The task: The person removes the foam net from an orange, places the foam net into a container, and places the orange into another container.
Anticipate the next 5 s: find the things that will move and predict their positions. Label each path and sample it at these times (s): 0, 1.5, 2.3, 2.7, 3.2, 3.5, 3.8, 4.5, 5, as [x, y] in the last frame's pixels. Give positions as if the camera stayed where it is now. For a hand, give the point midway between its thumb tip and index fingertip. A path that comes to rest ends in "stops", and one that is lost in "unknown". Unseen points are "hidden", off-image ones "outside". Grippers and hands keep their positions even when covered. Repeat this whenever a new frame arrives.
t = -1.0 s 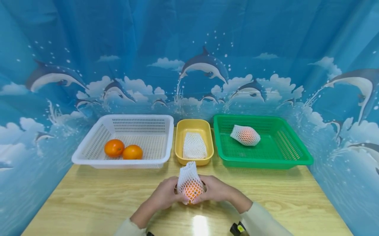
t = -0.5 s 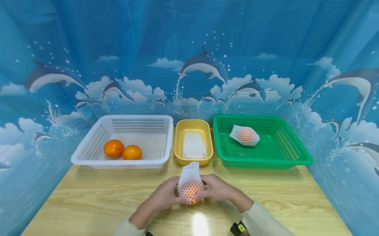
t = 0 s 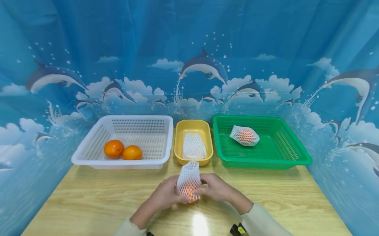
white foam net: [189, 181] [188, 180] [188, 178] [189, 179] [187, 175] [186, 175] [186, 174] [189, 175] [192, 166]
left hand: [189, 190] [189, 190] [186, 188] [188, 190] [187, 186] [186, 184] [186, 183] [191, 189] [191, 190]
right hand: [191, 189] [191, 188] [188, 191] [190, 188] [190, 186] [190, 186] [190, 186] [193, 184] [195, 173]

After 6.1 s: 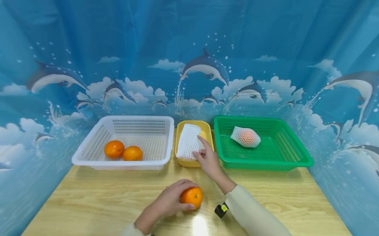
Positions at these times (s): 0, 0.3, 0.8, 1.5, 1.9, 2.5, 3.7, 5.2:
orange: [191, 198] [191, 198] [191, 197] [190, 197] [190, 198] [190, 197] [189, 200] [142, 149]
left hand: [196, 196] [197, 197] [196, 197] [196, 197] [196, 197] [195, 197] [192, 201] [141, 147]
right hand: [194, 144] [191, 145] [189, 143] [185, 151] [186, 153] [186, 148] [166, 150] [165, 151]

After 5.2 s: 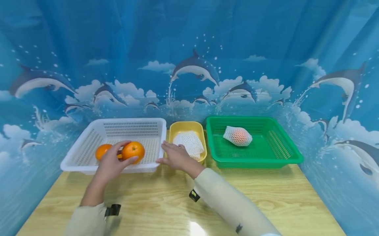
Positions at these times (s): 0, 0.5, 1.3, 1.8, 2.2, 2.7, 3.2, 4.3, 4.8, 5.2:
orange: [133, 152] [136, 152] [141, 158] stops
left hand: [133, 149] [137, 148] [140, 156] [142, 156] [142, 153] [142, 149] [147, 147] [194, 155] [213, 157] [223, 156]

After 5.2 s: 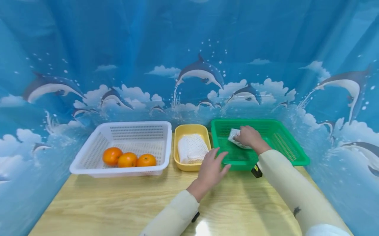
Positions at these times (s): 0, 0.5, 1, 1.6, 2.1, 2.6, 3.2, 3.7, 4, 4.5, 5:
orange: [244, 139] [244, 139] [245, 143] [247, 148] [247, 149] [242, 148] [235, 145] [227, 145] [220, 150] [201, 165] [192, 183]
white foam net: [237, 138] [238, 139] [241, 142] [243, 148] [242, 148] [239, 147] [233, 144] [227, 145] [220, 151] [201, 166] [192, 183]
left hand: [229, 158] [231, 160] [229, 161] [228, 162] [228, 162] [228, 162] [222, 148] [215, 143] [211, 147] [197, 160] [189, 176]
right hand: [237, 133] [238, 136] [243, 136] [243, 147] [243, 145] [240, 144] [235, 142] [228, 143] [218, 149] [201, 164] [190, 181]

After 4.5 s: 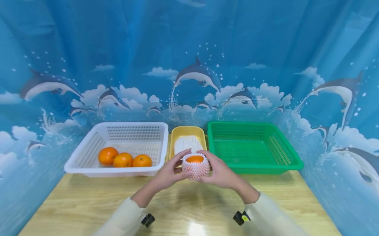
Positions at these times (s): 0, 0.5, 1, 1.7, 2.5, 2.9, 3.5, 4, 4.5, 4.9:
orange: [195, 167] [186, 184] [185, 195] [185, 194] [183, 194] stops
white foam net: [195, 167] [186, 184] [185, 195] stops
left hand: [192, 161] [184, 178] [186, 191] [182, 193] [182, 195] [184, 194] [183, 196] [179, 198] [182, 201] [182, 200]
right hand: [196, 166] [185, 183] [182, 194] [181, 196] [182, 194] [186, 195] [186, 199] [181, 198] [184, 197] [186, 194]

